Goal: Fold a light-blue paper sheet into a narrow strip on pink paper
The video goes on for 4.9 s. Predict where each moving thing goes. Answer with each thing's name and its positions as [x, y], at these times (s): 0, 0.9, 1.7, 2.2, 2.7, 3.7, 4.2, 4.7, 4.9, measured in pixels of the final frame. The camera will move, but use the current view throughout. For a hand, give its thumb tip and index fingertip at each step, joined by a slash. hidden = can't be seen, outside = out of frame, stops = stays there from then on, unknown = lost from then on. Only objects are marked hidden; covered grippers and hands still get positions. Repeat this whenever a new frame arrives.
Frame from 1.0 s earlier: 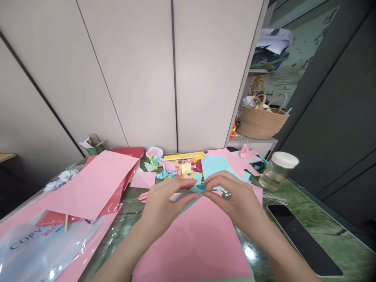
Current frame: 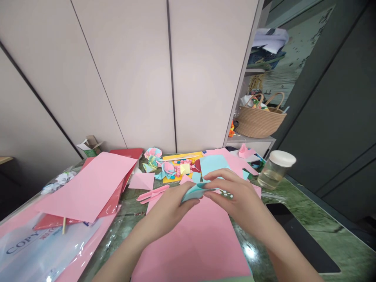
light-blue folded paper sheet: [193, 193] [190, 200] [191, 199] [191, 200] [189, 207] [196, 197] stops
left hand: [198, 198]/[200, 201] [200, 203]/[206, 205] [199, 204]/[202, 207] [200, 206]/[201, 210] [200, 200]/[205, 201] [189, 182]/[190, 185] [190, 185]/[191, 187] stops
right hand: [209, 191]/[203, 193] [209, 190]/[211, 193] [209, 191]/[204, 195] [209, 191]/[209, 197] [208, 190]/[210, 195] [211, 187]/[224, 199] [216, 186]/[218, 193] [217, 184]/[218, 192] [217, 183]/[218, 191]

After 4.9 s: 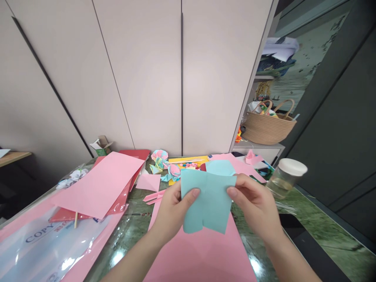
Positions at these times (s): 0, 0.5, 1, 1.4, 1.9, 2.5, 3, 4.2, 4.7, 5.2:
light-blue folded paper sheet: [207, 201] [213, 214] [202, 194] [201, 196] [199, 202] [204, 208] [205, 209] [209, 207] [208, 208] [209, 211]
left hand: [199, 187]/[201, 190] [208, 203]/[207, 197] [197, 184]/[195, 180] [196, 186]/[195, 184] [202, 197]/[200, 198] [203, 202]/[202, 200] [203, 202]/[204, 198] [204, 197]/[204, 189] [203, 196]/[203, 192] [201, 200]/[204, 195]
right hand: [228, 187]/[228, 196] [221, 187]/[216, 195] [215, 186]/[221, 191] [212, 195]/[219, 199] [208, 206]/[209, 199] [203, 198]/[204, 199] [205, 192]/[205, 196] [209, 189]/[207, 193] [206, 189]/[203, 191] [207, 194]/[204, 195]

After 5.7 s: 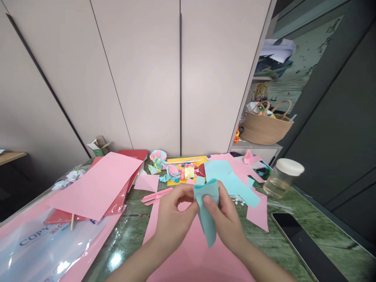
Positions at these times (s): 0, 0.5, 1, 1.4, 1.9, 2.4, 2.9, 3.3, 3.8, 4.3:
left hand: [199, 201]/[203, 196] [200, 200]/[202, 194] [201, 197]/[203, 196] [200, 200]/[201, 198] [198, 201]/[200, 199] [198, 201]/[201, 200] [201, 197]/[206, 190] [199, 196]/[204, 182] stops
right hand: [205, 194]/[202, 193] [204, 192]/[202, 194] [204, 191]/[201, 193] [205, 193]/[203, 195] [204, 193]/[201, 193] [205, 193]/[202, 195] [205, 188]/[201, 189] stops

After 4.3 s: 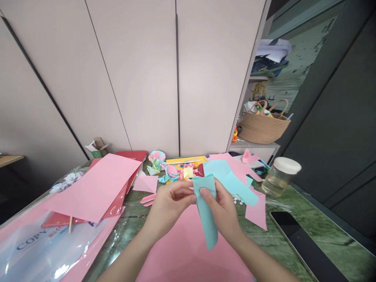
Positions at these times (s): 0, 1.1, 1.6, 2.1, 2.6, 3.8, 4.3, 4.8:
left hand: [198, 195]/[201, 184] [199, 198]/[202, 185] [199, 198]/[203, 189] [196, 191]/[199, 184] [194, 194]/[200, 185] [196, 197]/[197, 194] stops
right hand: [202, 187]/[201, 190] [201, 188]/[201, 191] [201, 188]/[201, 190] [202, 186]/[201, 186] [211, 187]/[212, 173] [201, 190]/[199, 193] stops

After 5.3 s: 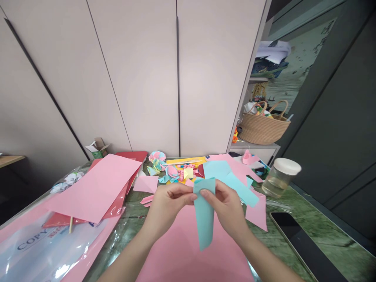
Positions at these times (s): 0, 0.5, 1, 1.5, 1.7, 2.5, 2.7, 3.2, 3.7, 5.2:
left hand: [198, 195]/[197, 196] [195, 195]/[195, 195] [193, 193]/[189, 192] [193, 196]/[191, 194] [193, 195]/[192, 194] [191, 193]/[190, 192] [191, 193]/[189, 191] [197, 198]/[203, 187] [201, 200]/[203, 196] [200, 203]/[201, 203]
right hand: [202, 189]/[200, 193] [202, 191]/[206, 200] [199, 196]/[206, 206] [204, 192]/[208, 201] [204, 191]/[208, 201] [204, 191]/[205, 196] [204, 191]/[205, 197] [208, 183]/[208, 191] [203, 189]/[202, 195] [204, 193]/[204, 199]

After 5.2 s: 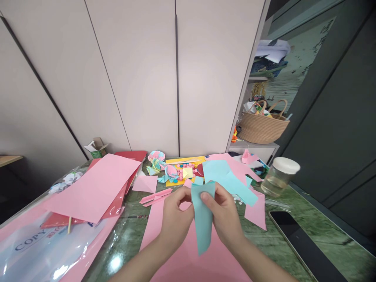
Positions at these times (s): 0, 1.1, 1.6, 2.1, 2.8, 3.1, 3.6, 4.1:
left hand: [199, 202]/[200, 202] [202, 207]/[198, 199] [200, 204]/[207, 192] [201, 206]/[197, 188] [203, 205]/[199, 195] [202, 206]/[200, 200] [202, 206]/[199, 202] [202, 206]/[200, 204]

